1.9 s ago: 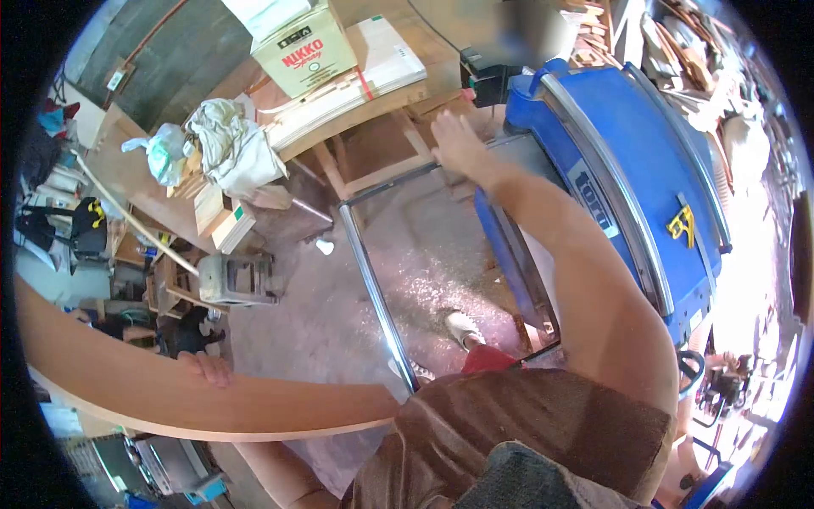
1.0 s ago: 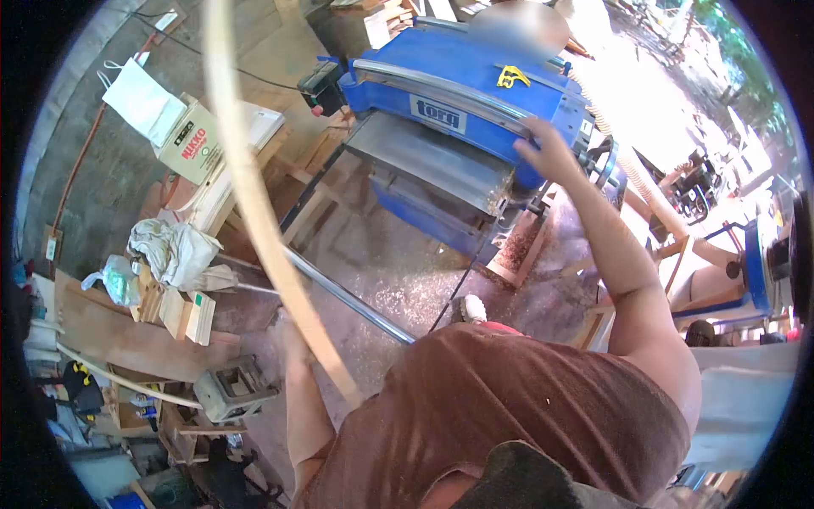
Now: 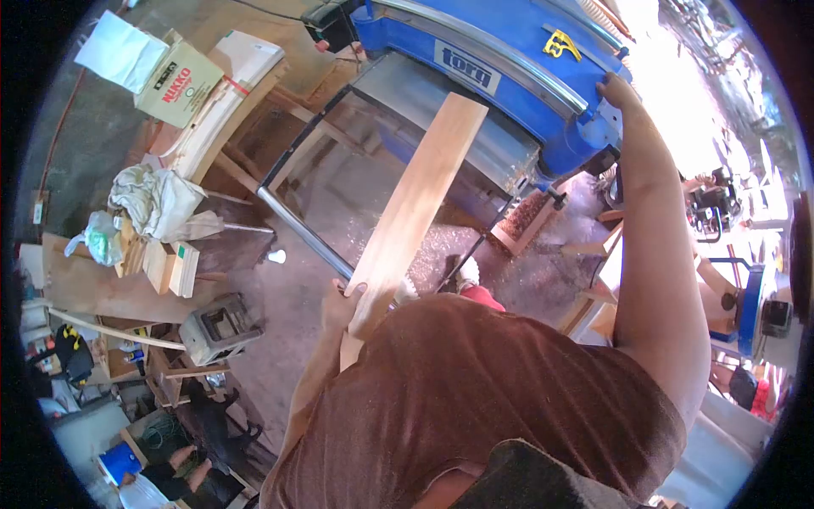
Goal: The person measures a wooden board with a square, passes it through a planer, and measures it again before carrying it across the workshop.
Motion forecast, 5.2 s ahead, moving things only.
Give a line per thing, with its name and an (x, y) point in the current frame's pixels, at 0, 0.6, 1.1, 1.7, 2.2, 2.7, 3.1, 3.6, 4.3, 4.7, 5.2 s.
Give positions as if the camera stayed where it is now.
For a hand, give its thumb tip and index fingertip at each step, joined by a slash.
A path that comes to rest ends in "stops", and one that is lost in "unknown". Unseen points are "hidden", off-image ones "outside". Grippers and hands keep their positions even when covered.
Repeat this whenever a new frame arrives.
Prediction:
long wooden board: (397, 239) (404, 232) (420, 219) stops
yellow combination square: (562, 45) (563, 44) (564, 23) (445, 245) (447, 241) (443, 245) (449, 243) (447, 220) (458, 228) (455, 229) (459, 235)
left hand: (364, 284)/(344, 290) (367, 274)/(344, 266) (391, 227)/(382, 208) (432, 219)/(453, 222) (437, 216)/(449, 226) (441, 241)/(438, 240) (448, 237)/(444, 243) (448, 214)/(447, 219) (438, 221)/(427, 216) (418, 203)/(405, 190) (421, 196)/(407, 190)
right hand: (596, 81)/(605, 73) (592, 58)/(609, 58) (613, 51)/(623, 57) (487, 264)/(500, 257) (489, 252)/(499, 246) (496, 258)/(498, 250) (497, 256)/(497, 250) (499, 240)/(502, 234) (477, 232)/(480, 228) (470, 228)/(475, 228) (549, 258)/(548, 264)

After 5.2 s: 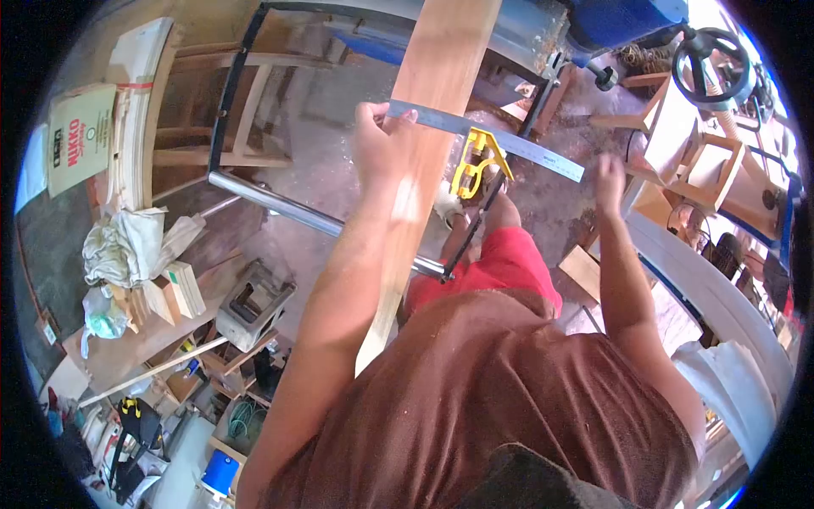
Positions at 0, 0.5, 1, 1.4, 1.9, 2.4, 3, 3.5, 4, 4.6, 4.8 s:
long wooden board: (422, 165) (422, 165) (422, 165) (422, 165) (422, 165) (422, 165) (422, 165) (422, 165) (422, 165) (427, 118) (434, 105)
yellow combination square: (483, 148) (483, 146) (483, 146) (484, 146) (485, 146) (475, 146) (478, 145) (481, 147) (480, 146) (594, 57) hidden
right hand: (598, 151)/(596, 157) (494, 209)/(506, 212) (498, 212)/(510, 214) (499, 213)/(512, 215) (603, 141)/(592, 147) (518, 154)/(507, 130) (519, 153)/(504, 129) (519, 153)/(502, 129) (518, 152)/(501, 127) (637, 90)/(632, 41) unknown

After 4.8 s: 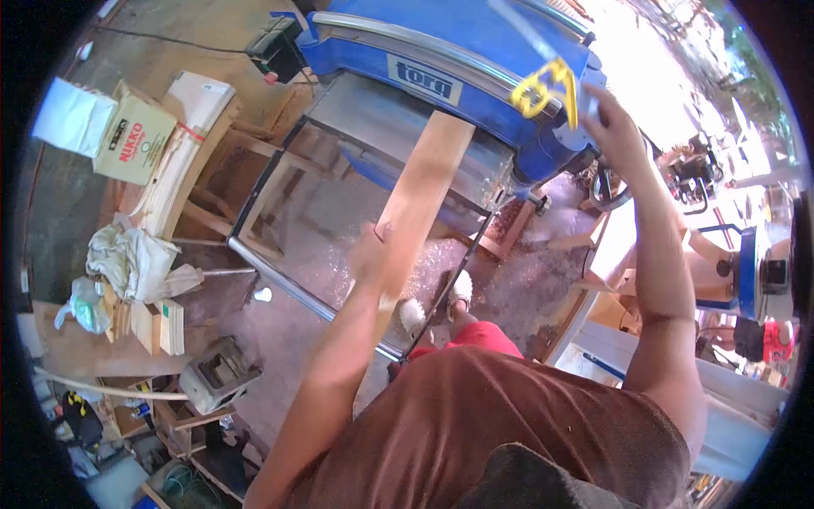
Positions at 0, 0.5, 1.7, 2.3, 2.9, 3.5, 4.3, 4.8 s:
long wooden board: (407, 227) (411, 215) (389, 237) (568, 201) (639, 203) (587, 284) outside outside
yellow combination square: (551, 83) (548, 61) (561, 66) (561, 66) (561, 66) hidden hidden hidden
left hand: (387, 223)/(374, 229) (390, 219)/(371, 223) (383, 281)/(368, 280) (578, 280)/(545, 261) (659, 246)/(619, 244) (588, 337)/(552, 335) outside outside
right hand: (579, 115)/(584, 89) (568, 67)/(574, 52) (695, 301)/(704, 298) (766, 255)/(768, 260) (760, 258)/(763, 263) (728, 222)/(733, 220) (404, 500)/(383, 482) outside/(302, 507)

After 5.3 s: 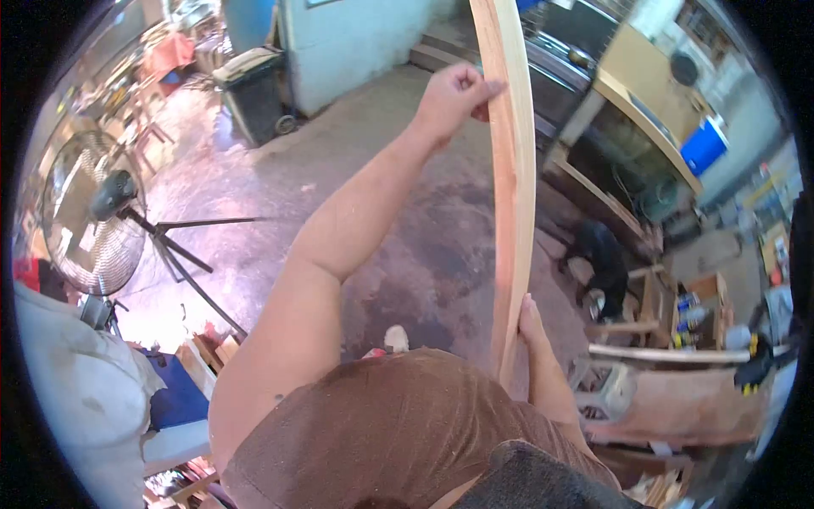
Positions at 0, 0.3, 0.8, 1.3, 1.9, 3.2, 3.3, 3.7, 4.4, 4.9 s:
long wooden board: (513, 178) (440, 63) (330, 39) (251, 96) (185, 90) (139, 77) (136, 78) (139, 70) (125, 73) (116, 79)
left hand: (500, 81)/(486, 90) outside (356, 70)/(355, 74) (260, 92)/(264, 95) (177, 90)/(180, 92) (135, 80)/(140, 76) (131, 79)/(135, 77) (128, 77)/(132, 72) (120, 73)/(120, 72) (110, 79)/(111, 79)
right hand: (527, 289)/(506, 294) (479, 169)/(462, 180) (371, 59)/(364, 71) (307, 73)/(315, 80) (217, 72)/(225, 76) (156, 63)/(159, 61) (167, 57)/(169, 54) (177, 48)/(179, 45) (150, 59)/(149, 56) (165, 73)/(167, 73)

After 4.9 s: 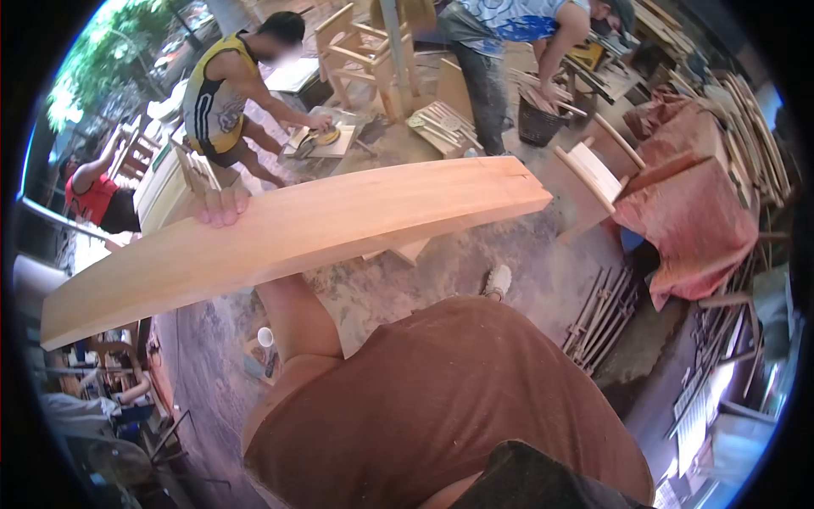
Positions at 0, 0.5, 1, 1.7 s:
long wooden board: (273, 235) (333, 165) (304, 105) (310, 46)
left hand: (195, 215)/(204, 218) (228, 151)/(244, 152) (235, 91)/(249, 88) (265, 21)/(276, 22)
right hand: (551, 361)/(562, 355) (592, 209)/(594, 202) (543, 134)/(542, 129) (484, 73)/(481, 73)

